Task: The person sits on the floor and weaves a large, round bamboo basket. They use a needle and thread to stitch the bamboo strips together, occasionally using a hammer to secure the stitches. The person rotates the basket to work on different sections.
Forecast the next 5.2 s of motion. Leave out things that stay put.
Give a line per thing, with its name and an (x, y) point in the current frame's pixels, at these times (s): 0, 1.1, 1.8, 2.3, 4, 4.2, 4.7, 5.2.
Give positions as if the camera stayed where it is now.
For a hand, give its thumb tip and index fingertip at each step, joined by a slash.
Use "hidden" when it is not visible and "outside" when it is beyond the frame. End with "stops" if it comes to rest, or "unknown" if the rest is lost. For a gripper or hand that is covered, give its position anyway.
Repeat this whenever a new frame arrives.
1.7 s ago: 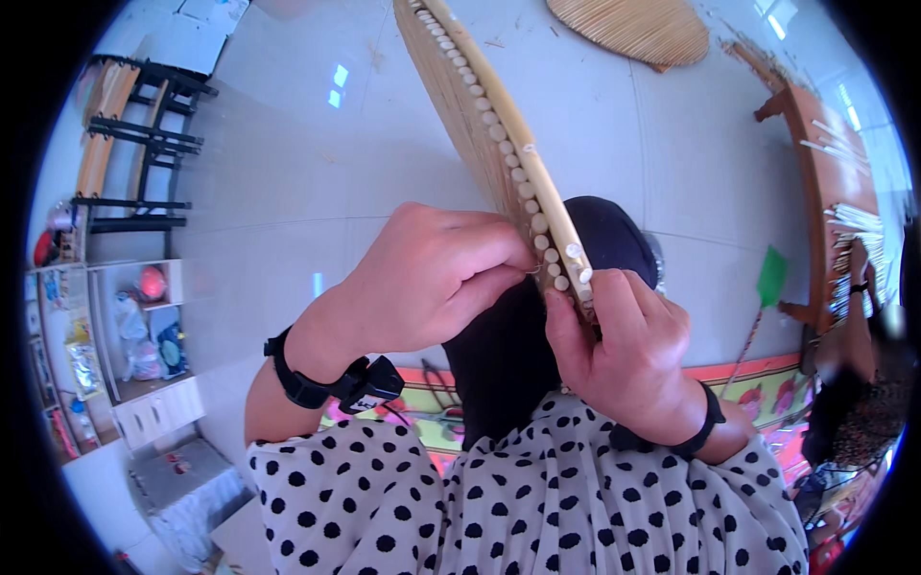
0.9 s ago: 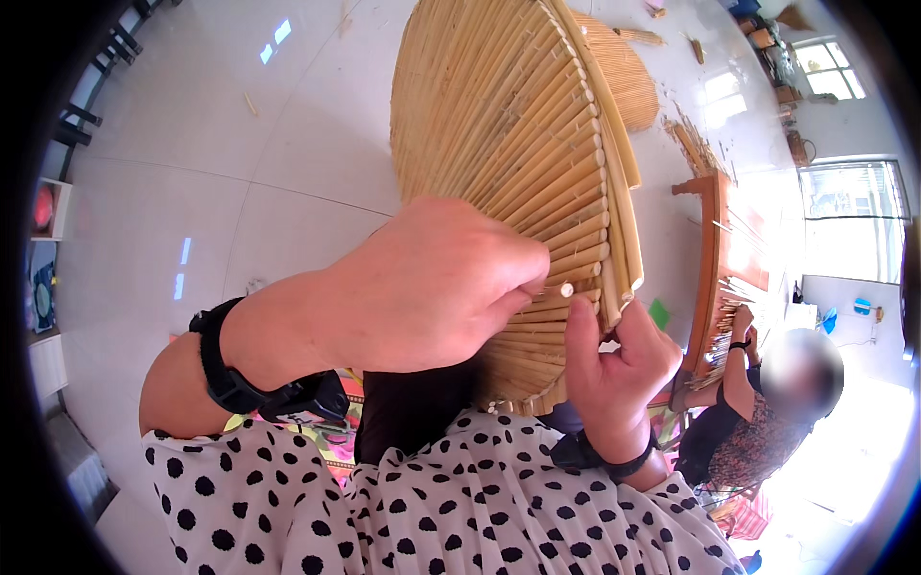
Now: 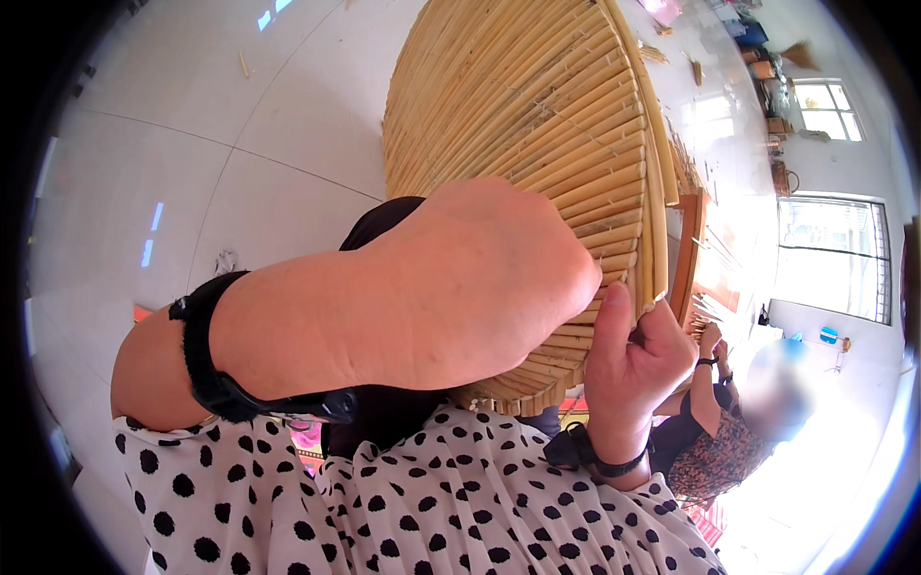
left hand: (513, 298)/(531, 291) (502, 294)/(532, 284) (506, 293)/(535, 286) (520, 302)/(525, 296) (451, 306)/(474, 288) (439, 292)/(466, 269) (456, 293)/(484, 261) (466, 300)/(499, 279)
right hand: (607, 285)/(620, 332) (608, 285)/(617, 308) (610, 288)/(618, 305) (604, 291)/(616, 318) (543, 337)/(559, 275) (542, 342)/(556, 276) stops

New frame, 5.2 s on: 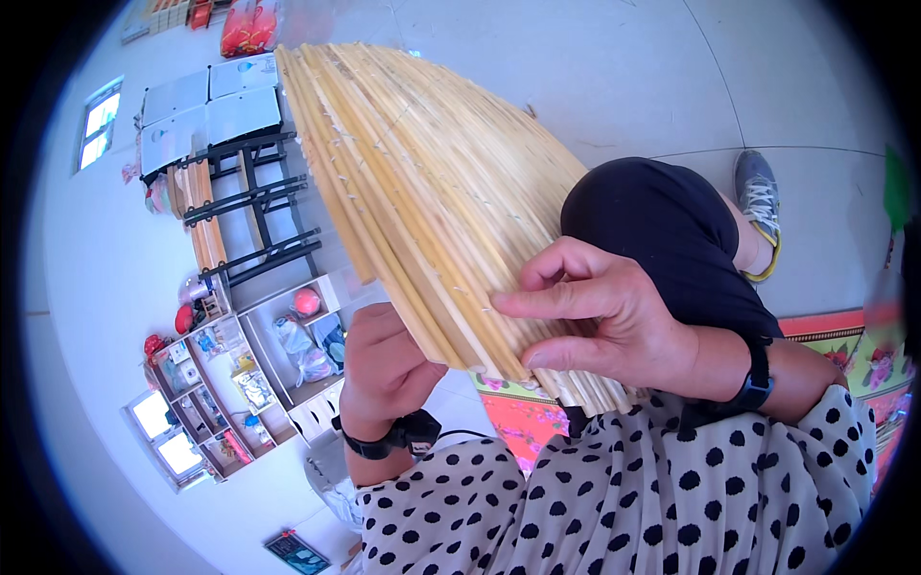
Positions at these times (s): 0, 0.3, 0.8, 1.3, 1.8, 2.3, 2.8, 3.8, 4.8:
round woven bamboo tray: (449, 211) (448, 208) (448, 212) (449, 209) (448, 206) (445, 218) (479, 237) (516, 198) (458, 287)
left hand: (453, 344)/(465, 323) (456, 342)/(469, 318) (445, 347)/(453, 324) (450, 340)/(457, 322) (462, 338)/(452, 301) (432, 336)/(412, 306) (409, 248)/(454, 217) (469, 227)/(450, 228) (570, 317)/(517, 300)
right hand: (526, 369)/(497, 308) (523, 370)/(494, 310) (526, 370)/(499, 308) (526, 372)/(496, 310) (528, 375)/(495, 309) (545, 348)/(511, 305) (584, 442)/(566, 439) (396, 133)/(465, 108) (469, 346)/(482, 271)

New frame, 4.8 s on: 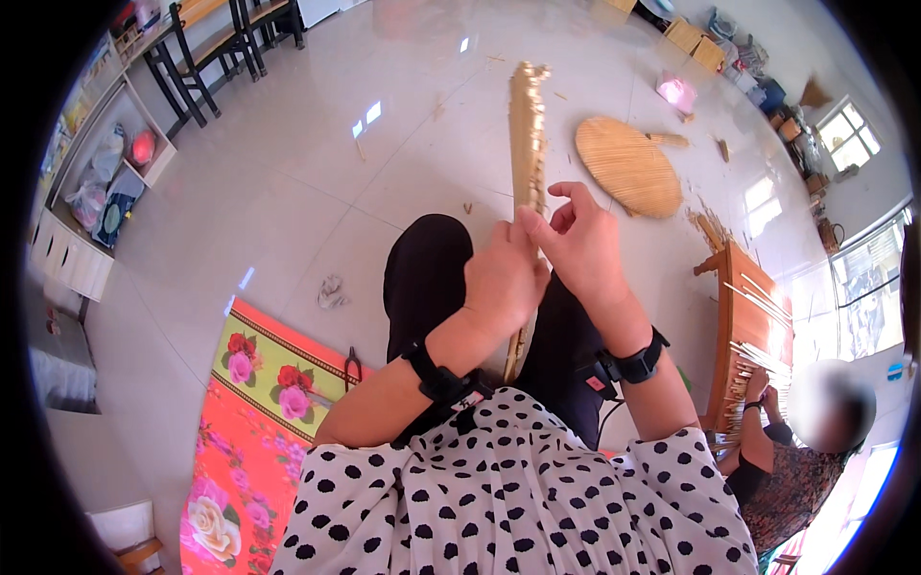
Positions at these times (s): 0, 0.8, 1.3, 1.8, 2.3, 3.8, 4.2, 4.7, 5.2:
round woven bamboo tray: (528, 194) (569, 231) (583, 227) (583, 219) (583, 213) (594, 226) (585, 223) (585, 212) (585, 207)
needle with white thread: (579, 225) (579, 225) (579, 225) (579, 225) (579, 225) (579, 225) (579, 225) (592, 247) (484, 168)
dark scissors: (353, 371) (353, 371) (352, 374) (351, 284) (551, 291) (343, 336) (346, 338) (356, 342) (356, 342)
left hand: (540, 261)/(523, 231) (341, 309)/(334, 307) (364, 398)/(354, 385) (349, 297)/(359, 286) (537, 333)/(529, 334) (340, 348)/(341, 354) (355, 334)/(346, 325) (580, 280)/(585, 262) (414, 127)/(426, 128)
right hand: (525, 214)/(559, 196) (633, 233)/(643, 224) (649, 245)/(655, 235) (622, 259)/(636, 247) (621, 252)/(634, 253) (637, 248)/(648, 266) (626, 250)/(641, 269) (611, 256)/(629, 271) (613, 246)/(609, 232)

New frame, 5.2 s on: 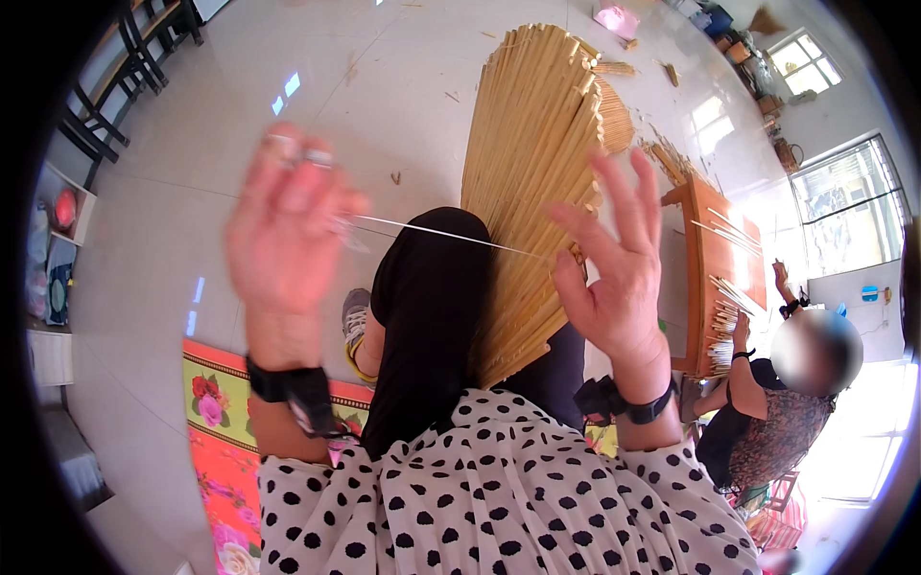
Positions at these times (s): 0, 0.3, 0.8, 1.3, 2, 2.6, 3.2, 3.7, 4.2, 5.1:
round woven bamboo tray: (532, 198) (532, 198) (532, 198) (535, 188) (499, 183) (474, 173) (537, 172) (511, 167) (498, 198) (498, 198)
needle with white thread: (353, 220) (219, 185) (245, 131) (526, 263) (415, 277) (428, 246) (541, 243) (544, 236) (402, 307) (473, 328)
left hand: (255, 158)/(271, 154) (183, 111)/(190, 111) (224, 54)/(229, 61) (500, 279)/(505, 247) (372, 244)/(417, 230) (387, 227)/(429, 190) (490, 209)/(498, 245) (534, 210)/(531, 238) (430, 294)/(444, 266) (358, 249)/(346, 218)
right hand: (574, 244)/(566, 227) (561, 260)/(564, 261) (556, 268)/(564, 246) (532, 312)/(550, 271) (517, 358)/(531, 291) (486, 387)/(500, 264) (522, 358)/(555, 245) (543, 282)/(568, 230) (556, 341)/(581, 285) (495, 296)/(476, 303)

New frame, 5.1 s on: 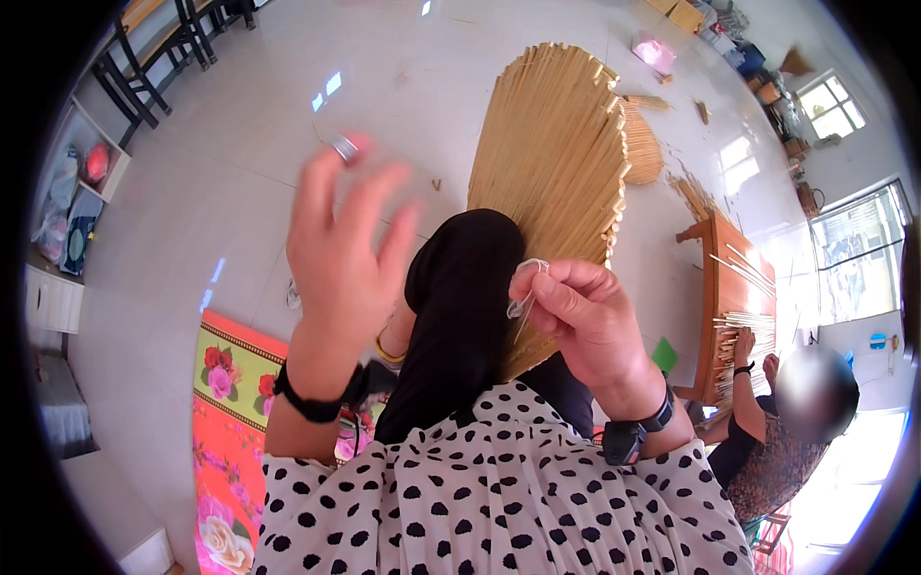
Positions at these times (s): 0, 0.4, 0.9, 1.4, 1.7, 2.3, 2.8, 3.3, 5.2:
round woven bamboo tray: (550, 194) (550, 194) (550, 194) (524, 173) (523, 168) (534, 177) (536, 177) (548, 177) (464, 180)
needle with white thread: (524, 295) (512, 311) (291, 203) (537, 253) (559, 259) (562, 260) (563, 261) (562, 258) hidden
left hand: (420, 222)/(417, 191) (504, 353)/(537, 357) (202, 159)/(235, 142) (523, 239)/(529, 236) (536, 268)/(533, 265) (530, 274)/(542, 260) (530, 274)/(543, 259) (523, 265)/(540, 252) (433, 259)/(444, 249)
right hand: (539, 280)/(520, 285) (543, 309)/(520, 320) (624, 261)/(631, 237) (604, 257)/(618, 229) (583, 296)/(614, 246) (580, 308)/(609, 260) (580, 307)/(607, 260) (572, 311)/(597, 257) (542, 312)/(555, 246)

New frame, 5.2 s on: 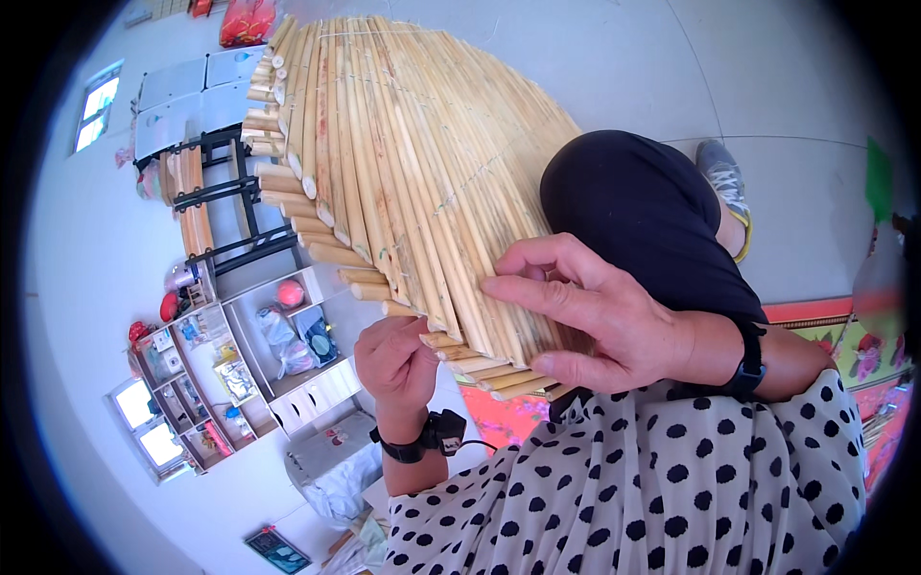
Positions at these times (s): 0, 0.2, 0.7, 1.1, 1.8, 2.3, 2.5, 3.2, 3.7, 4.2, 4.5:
round woven bamboo tray: (432, 201) (432, 197) (425, 200) (424, 199) (418, 199) (422, 197) (423, 196) (425, 194) (422, 191) stops
left hand: (432, 335)/(428, 328) (434, 336)/(427, 333) (443, 337)/(447, 328) (441, 340)/(446, 327) (431, 339)/(438, 329) (441, 333)/(445, 325) (445, 325)/(447, 319) (447, 318)/(443, 314) (446, 318)/(446, 312) (443, 321)/(443, 305) (445, 315)/(449, 303)
right hand: (540, 360)/(494, 285) (535, 346)/(491, 279) (526, 353)/(483, 289) (517, 356)/(479, 286) (517, 360)/(472, 292) (514, 352)/(477, 289) (507, 356)/(474, 287) (497, 354)/(471, 284) (494, 347)/(469, 283) stops

